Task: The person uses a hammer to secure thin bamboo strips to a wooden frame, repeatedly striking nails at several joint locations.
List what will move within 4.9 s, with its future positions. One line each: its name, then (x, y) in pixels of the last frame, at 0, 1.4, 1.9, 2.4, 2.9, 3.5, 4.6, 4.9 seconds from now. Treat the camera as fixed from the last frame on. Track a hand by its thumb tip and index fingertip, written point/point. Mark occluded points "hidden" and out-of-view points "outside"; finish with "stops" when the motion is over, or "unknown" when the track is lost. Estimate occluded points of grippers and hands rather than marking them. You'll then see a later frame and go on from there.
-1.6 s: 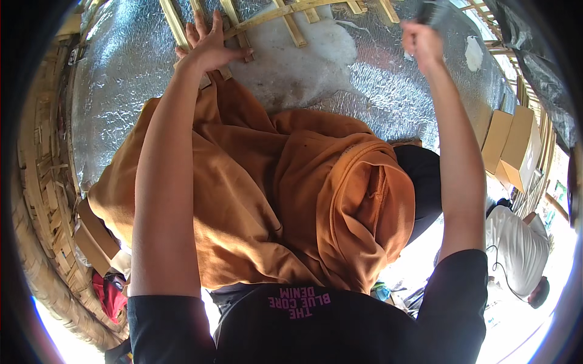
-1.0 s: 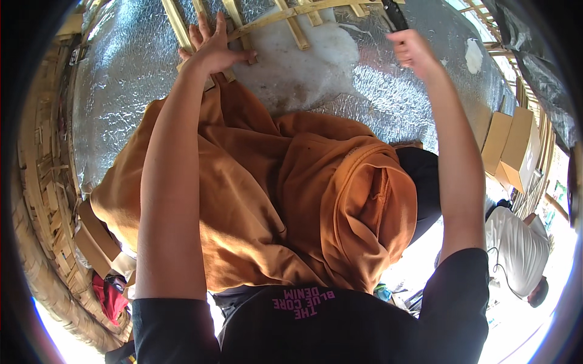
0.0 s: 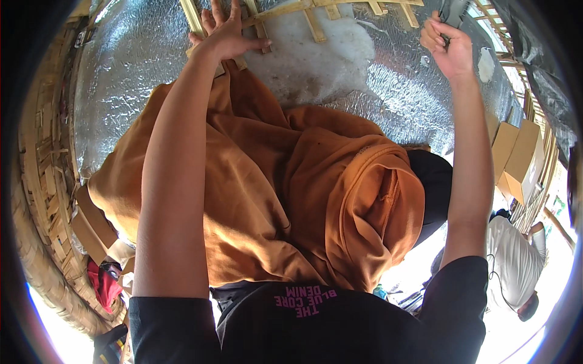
black claw hammer: (449, 18) (408, 25) (425, 9) (415, 12) (408, 17) (427, 4) (437, 16) (492, 15)
right hand: (430, 16)/(438, 25) (407, 46)/(421, 50) (411, 16)/(423, 30) (405, 24)/(418, 38) (398, 33)/(408, 46) (411, 9)/(415, 20) (422, 25)/(430, 37) (464, 0)/(467, 15)

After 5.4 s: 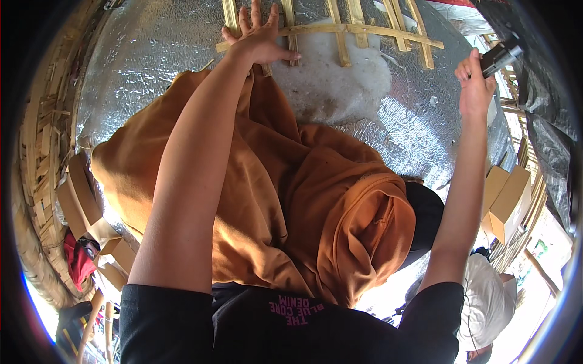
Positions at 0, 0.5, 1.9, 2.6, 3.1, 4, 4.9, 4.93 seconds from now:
black claw hammer: (496, 57) (532, 94) (442, 72) (428, 55) (426, 53) (458, 67) (497, 58) (492, 55)
right hand: (469, 48)/(470, 62) (506, 68)/(507, 83) (423, 90)/(427, 97) (426, 63)/(419, 70) (432, 60)/(419, 67) (450, 64)/(449, 66) (508, 61)/(485, 49) (500, 58)/(477, 47)

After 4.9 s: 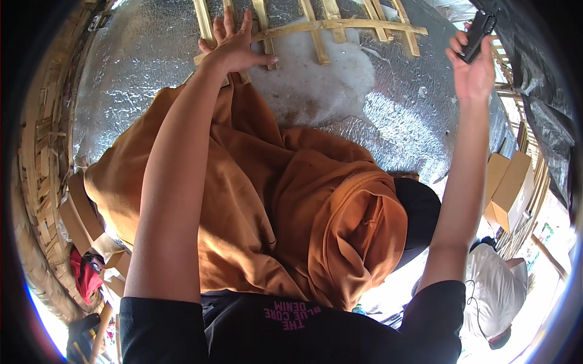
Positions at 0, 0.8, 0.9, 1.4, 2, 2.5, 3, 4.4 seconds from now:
black claw hammer: (476, 35) (445, 44) (435, 56) (425, 45) (506, 53) (494, 32) (464, 37) hidden
right hand: (485, 38)/(460, 29) (445, 50)/(433, 59) (441, 59)/(428, 67) (426, 46)/(431, 62) (484, 41)/(481, 43) (487, 35)/(475, 29) (464, 33)/(483, 32) (455, 38)/(468, 23)

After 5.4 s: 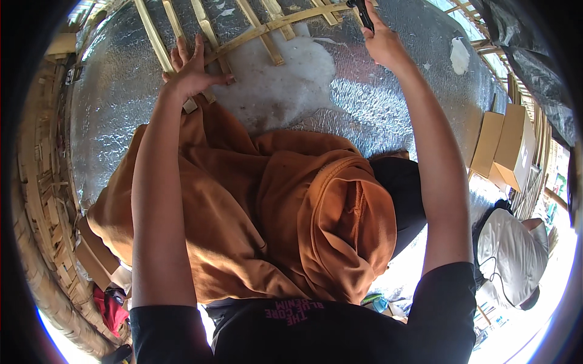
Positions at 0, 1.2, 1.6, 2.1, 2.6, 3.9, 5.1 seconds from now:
black claw hammer: (364, 15) (357, 14) outside outside (357, 1) (360, 14) (368, 4)
right hand: (367, 28)/outside (356, 35)/(363, 9) (380, 4)/outside outside (363, 13)/outside (360, 31)/(367, 6) (367, 20)/outside

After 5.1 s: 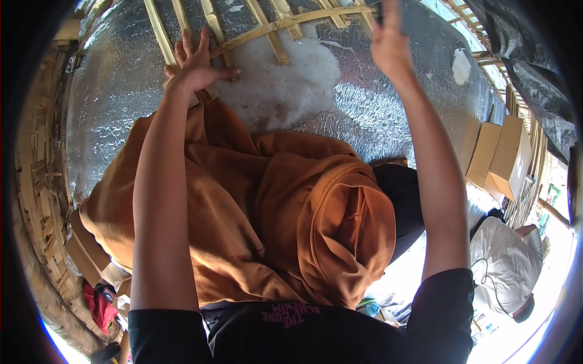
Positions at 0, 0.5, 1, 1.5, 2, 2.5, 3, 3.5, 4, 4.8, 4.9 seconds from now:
black claw hammer: (379, 11) (380, 21) (359, 17) (395, 2) (432, 4) (467, 5) (467, 11) (443, 15) (441, 6) (403, 5) (439, 0)
right hand: (376, 27)/(396, 1) (375, 33)/(390, 9) (367, 29)/(378, 11) (396, 11)/(411, 4) (415, 1)/outside (439, 6)/(448, 13) (451, 6)/(454, 6) (429, 7)/(437, 11) (424, 1)/(433, 5) (406, 14)/(417, 16) (430, 4)/(440, 5)

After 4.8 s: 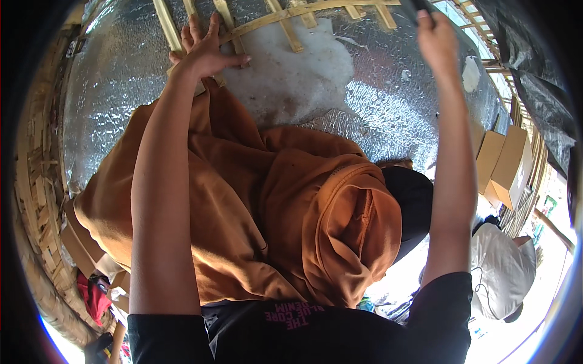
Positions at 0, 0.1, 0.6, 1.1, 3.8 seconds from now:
black claw hammer: (421, 7) (459, 8) (452, 11) (475, 10) hidden
right hand: (423, 17)/(433, 20) (450, 10)/(459, 13) (435, 10)/(446, 11) (462, 13)/(461, 19) unknown

